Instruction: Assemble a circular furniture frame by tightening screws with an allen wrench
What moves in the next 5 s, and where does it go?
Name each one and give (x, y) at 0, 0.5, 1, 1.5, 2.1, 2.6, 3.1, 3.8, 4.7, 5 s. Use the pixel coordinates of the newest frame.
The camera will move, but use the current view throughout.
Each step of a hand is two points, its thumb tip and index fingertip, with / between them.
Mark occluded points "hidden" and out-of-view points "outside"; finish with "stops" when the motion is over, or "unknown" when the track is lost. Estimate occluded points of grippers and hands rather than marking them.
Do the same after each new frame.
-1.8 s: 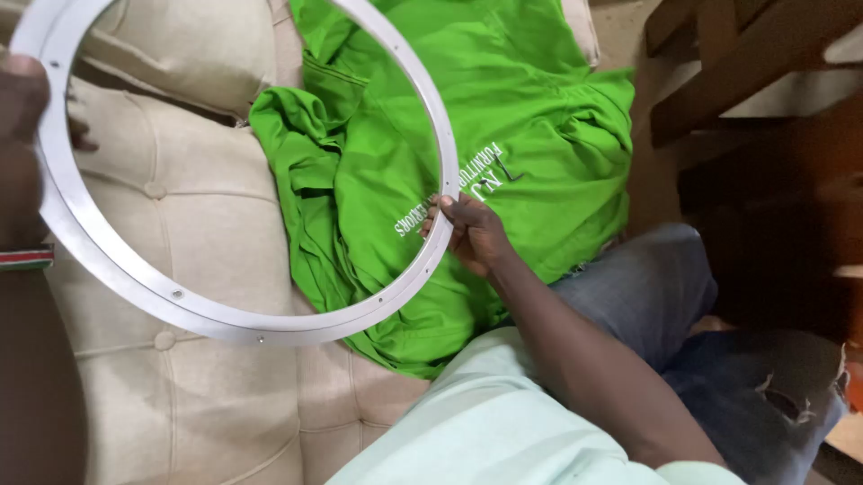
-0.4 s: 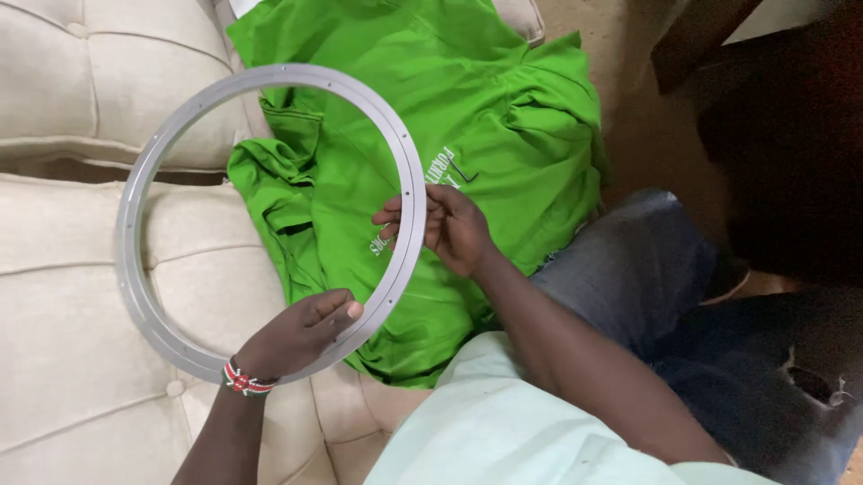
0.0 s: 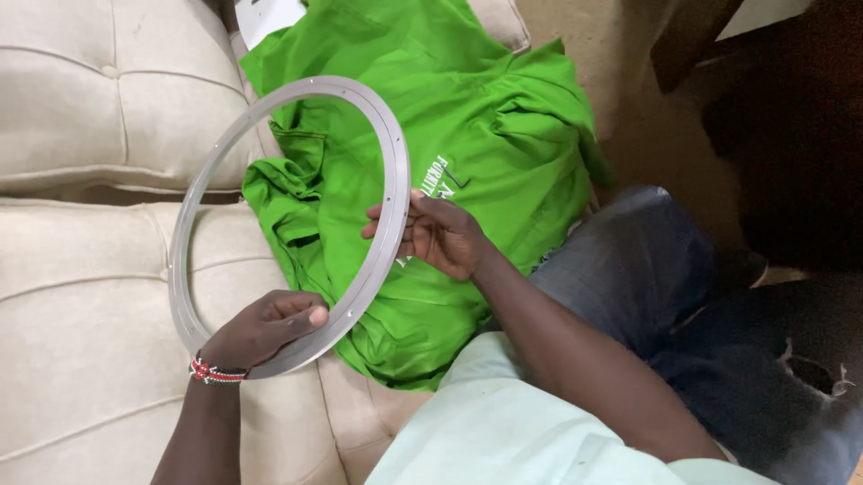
left hand: (324, 309)/(322, 338) (375, 306)/(381, 312) (418, 212)/(428, 220) (385, 266)/(393, 282) (407, 242)/(416, 251) (428, 200)/(433, 224) (412, 242)/(418, 253) (409, 224)/(421, 247) (408, 253)/(414, 271) (405, 259)/(410, 281)
right hand: (415, 194)/(368, 212) (437, 208)/(410, 225) (431, 199)/(415, 214) (431, 206)/(408, 214) (434, 201)/(412, 212) (438, 200)/(420, 213) (438, 197)/(416, 210) (436, 199)/(420, 212) (408, 208)/(409, 231) (409, 208)/(408, 223)

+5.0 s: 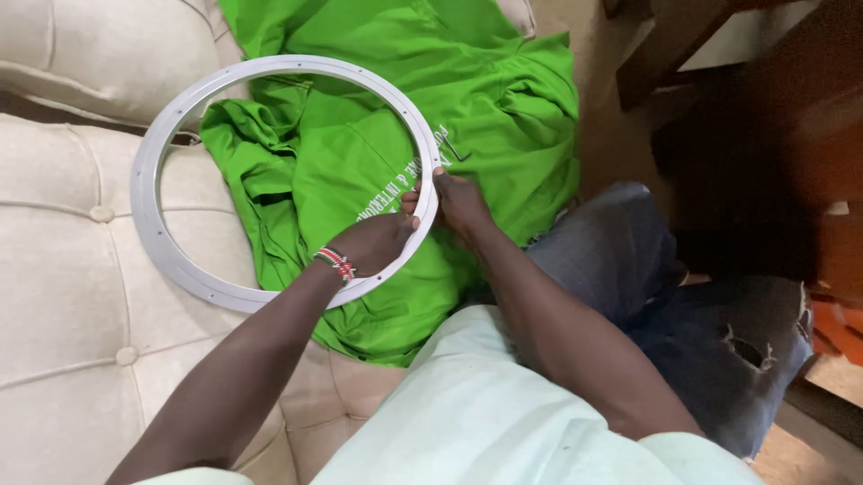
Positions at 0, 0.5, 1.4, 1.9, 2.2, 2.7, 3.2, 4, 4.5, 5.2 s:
silver metal ring frame: (286, 183) (276, 193) (283, 199) (281, 198) (282, 195) (285, 204) (287, 211) (381, 210) (487, 119) (394, 198)
left hand: (415, 220)/(410, 246) (406, 229)/(404, 243) (436, 186)/(425, 210) (414, 232)/(408, 249) (427, 178)/(426, 201) (432, 191)/(430, 207) (386, 291)/(367, 263) (270, 395)/(276, 352) (253, 279)/(302, 239) (366, 210)/(415, 211)
right hand: (416, 169)/(408, 187) (425, 168)/(406, 186) (415, 172)/(412, 186) (426, 170)/(414, 184) (418, 179)/(413, 197) (423, 190)/(430, 206) (455, 140)/(420, 156) (569, 192)/(514, 179) (750, 299)/(721, 344) (516, 430)/(471, 435)

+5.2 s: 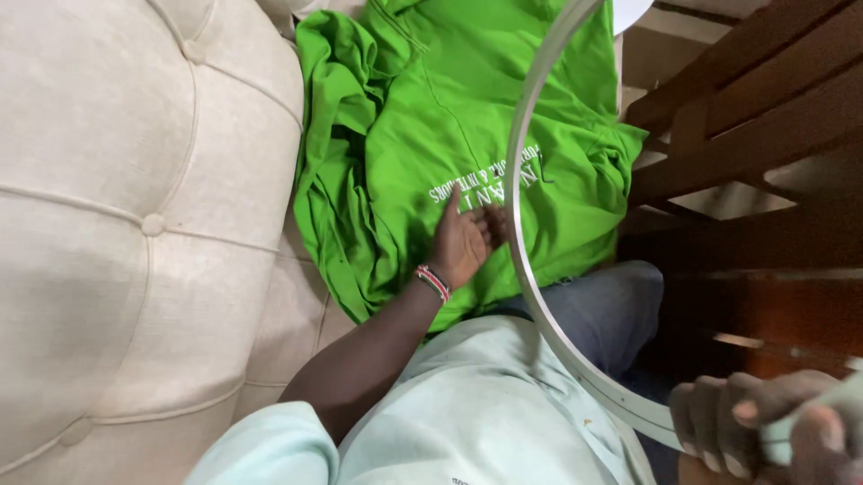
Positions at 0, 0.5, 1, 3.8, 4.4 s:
silver metal ring frame: (728, 195) (701, 201) (714, 207) (755, 258) (767, 270)
left hand: (454, 186)/(496, 208) (457, 181)/(508, 193) (504, 206)/(501, 226) (531, 228)/(536, 226) (526, 235)/(530, 219)
right hand: (819, 414)/(733, 413) (788, 428)/(714, 434) (800, 424)/(722, 431) unknown

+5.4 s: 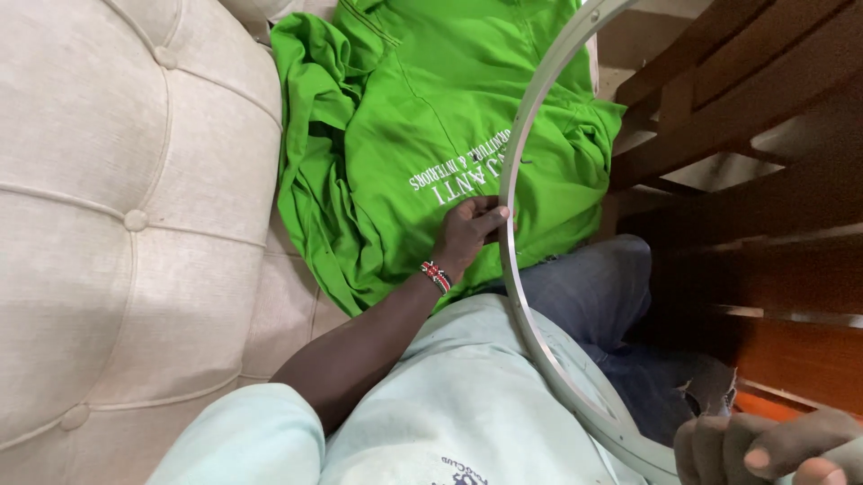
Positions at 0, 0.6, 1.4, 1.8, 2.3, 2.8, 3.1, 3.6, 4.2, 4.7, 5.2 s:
silver metal ring frame: (721, 229) (730, 219) (725, 216) (728, 218) (738, 221) (755, 229) (729, 226) (535, 184) (529, 127) (671, 144) outside
left hand: (507, 212)/(506, 205) (506, 180)/(513, 178) (503, 185)/(504, 187) (504, 185)/(500, 187) (502, 178)/(501, 185) (484, 160)/(486, 171) (450, 136)/(453, 140) (419, 106)/(434, 94) (449, 114)/(476, 86) (602, 166)/(671, 135) outside
right hand: (819, 457)/(758, 463) (809, 455)/(750, 468) (811, 450)/(746, 458) (810, 449)/(748, 459) (813, 457)/(723, 435) outside (823, 403)/(814, 371) (677, 235)/(664, 231) (517, 143)/(532, 146) (588, 150)/(592, 157) (739, 251)/(739, 262)

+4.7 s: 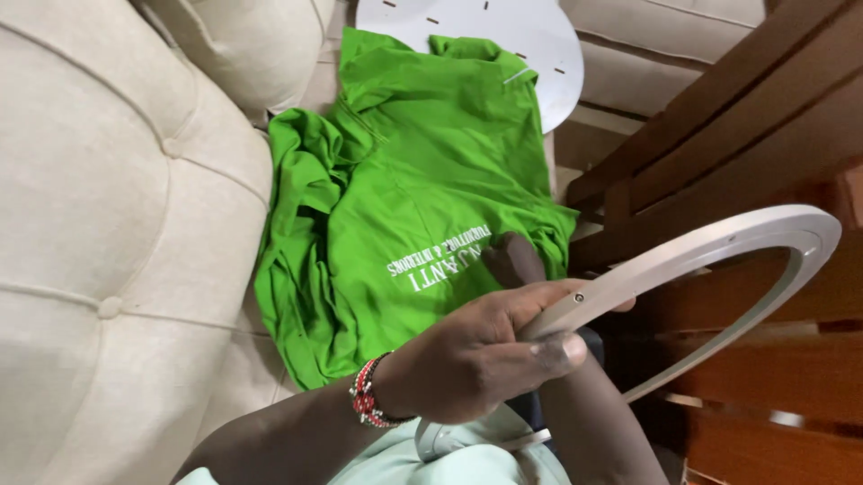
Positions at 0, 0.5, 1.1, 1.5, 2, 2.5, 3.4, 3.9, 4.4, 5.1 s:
silver metal ring frame: (631, 326) (787, 443) outside outside (596, 466) (582, 477) (565, 464) (561, 459) (599, 475) outside
left hand: (582, 344)/(629, 309) (797, 465)/outside outside outside outside outside outside outside (654, 478)/outside (696, 459)/outside
right hand: (551, 259)/(554, 264) (680, 369)/(680, 378) outside outside outside outside outside outside (738, 439)/outside (731, 463)/(672, 469)

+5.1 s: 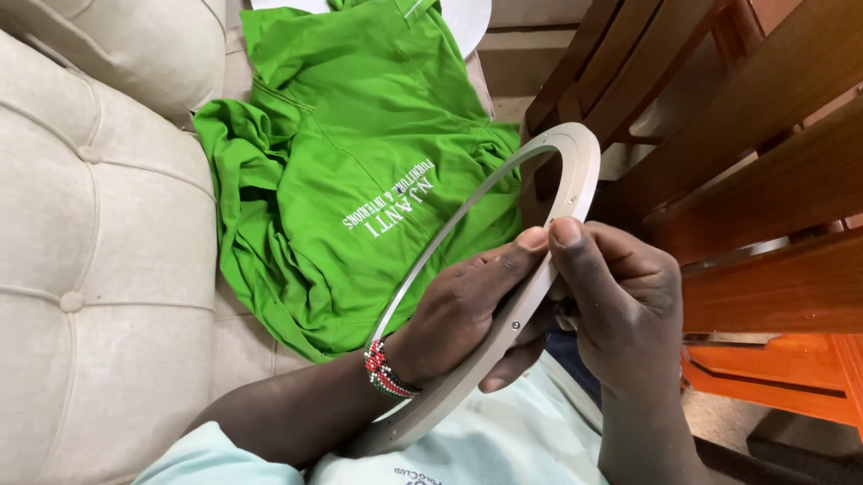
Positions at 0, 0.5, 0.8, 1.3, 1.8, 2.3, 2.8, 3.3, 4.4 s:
small black allen wrench: hidden (543, 337) (554, 334) (550, 327) (572, 336) (643, 344) (626, 280) hidden hidden
left hand: (539, 233)/(534, 303) (542, 235)/(536, 298) (552, 239)/(533, 293) (562, 250)/(567, 271) (563, 264)/(584, 265) (548, 234)/(526, 303) (554, 234)/(515, 325) (552, 353)/(551, 245) (504, 290)/(498, 350)
right hand: (567, 225)/(537, 257) (570, 338)/(554, 327) (582, 354)/(571, 334) (574, 347)/(563, 334) (581, 370)/(591, 375) (674, 351)/(663, 388) (664, 345)/(658, 303) (552, 306)/(538, 274) (567, 259)/(559, 226)

